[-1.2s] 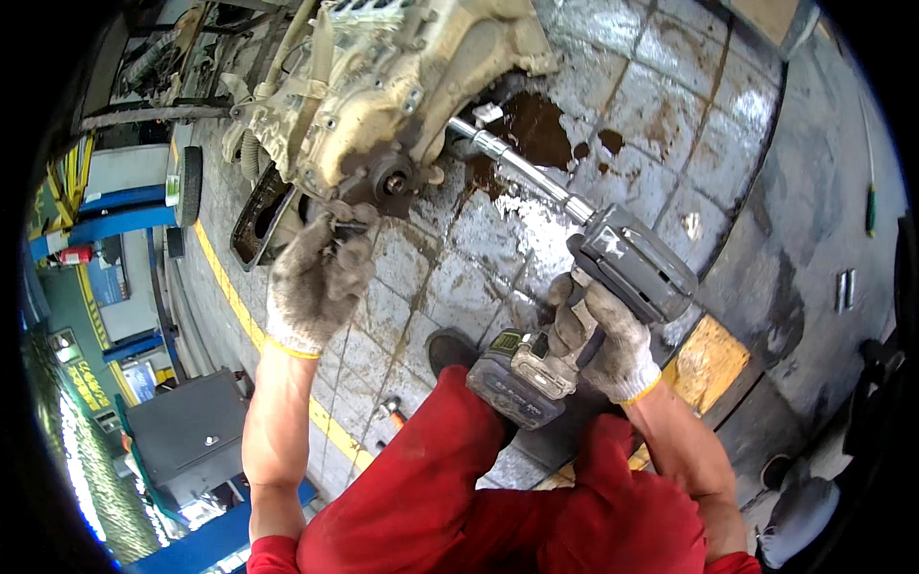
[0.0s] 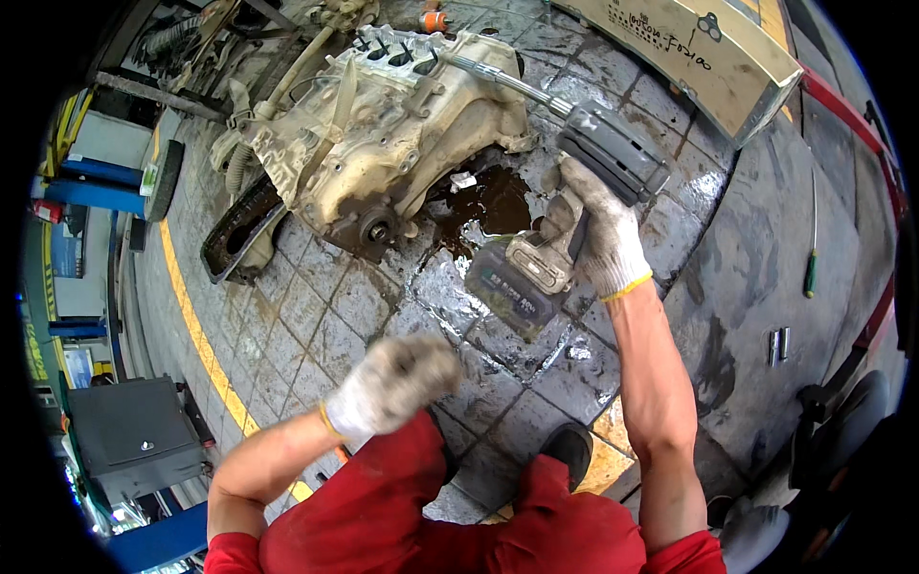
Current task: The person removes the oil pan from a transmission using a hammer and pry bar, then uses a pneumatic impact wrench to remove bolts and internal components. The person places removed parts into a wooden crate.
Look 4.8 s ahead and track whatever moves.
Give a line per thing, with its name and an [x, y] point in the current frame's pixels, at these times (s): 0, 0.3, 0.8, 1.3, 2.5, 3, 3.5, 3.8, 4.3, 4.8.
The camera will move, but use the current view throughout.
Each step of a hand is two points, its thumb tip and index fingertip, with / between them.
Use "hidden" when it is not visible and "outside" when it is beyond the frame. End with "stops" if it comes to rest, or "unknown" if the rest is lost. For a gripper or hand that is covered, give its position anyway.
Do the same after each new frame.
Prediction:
grey cordless impact wrench with long socket extension: [592, 175] [599, 169] [596, 169] [591, 172] [606, 167] [579, 188] [572, 221] [646, 225] [622, 169] [661, 190]
left hand: [450, 360]/[453, 372] [550, 478]/[541, 481] [604, 481]/[587, 482] [473, 115]/[491, 133] [466, 75]/[492, 76] [456, 81]/[484, 81] [442, 106]/[458, 98] [425, 59]/[444, 53] [444, 36]/[426, 41] [483, 60]/[466, 74]
right hand: [571, 166]/[560, 166] [567, 170]/[565, 160] [564, 165]/[559, 162] [558, 173]/[554, 165] [564, 180]/[568, 172] [542, 198]/[548, 188] [542, 246]/[543, 228] [627, 236]/[608, 215] [599, 161]/[580, 159] [628, 192]/[625, 180]

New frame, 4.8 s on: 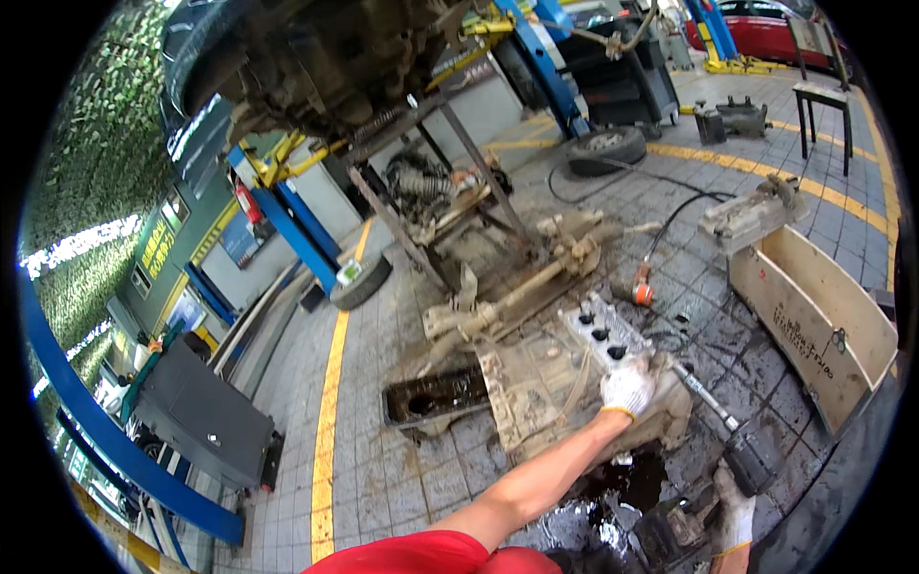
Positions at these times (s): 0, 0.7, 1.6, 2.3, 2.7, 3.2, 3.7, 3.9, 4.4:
grey cordless impact wrench with long socket extension: [741, 471] [732, 467] [741, 472] [717, 432] [721, 441] [722, 444] [761, 477] [783, 495] [735, 551]
left hand: [661, 354]/[648, 356] [662, 349]/[647, 356] [659, 343]/[643, 339] [630, 332]/[627, 310] [633, 338]/[633, 315] [652, 347]/[655, 327] [664, 345]/[658, 335] [656, 336]/[650, 329] [642, 321]/[639, 315]
right hand: [718, 472]/[721, 462] [704, 472]/[711, 462] [714, 473]/[715, 467] [688, 439]/[703, 416] [695, 445]/[709, 422] [699, 451]/[699, 442] [743, 475]/[750, 459] [767, 489]/[764, 480] [725, 546]/[718, 534]

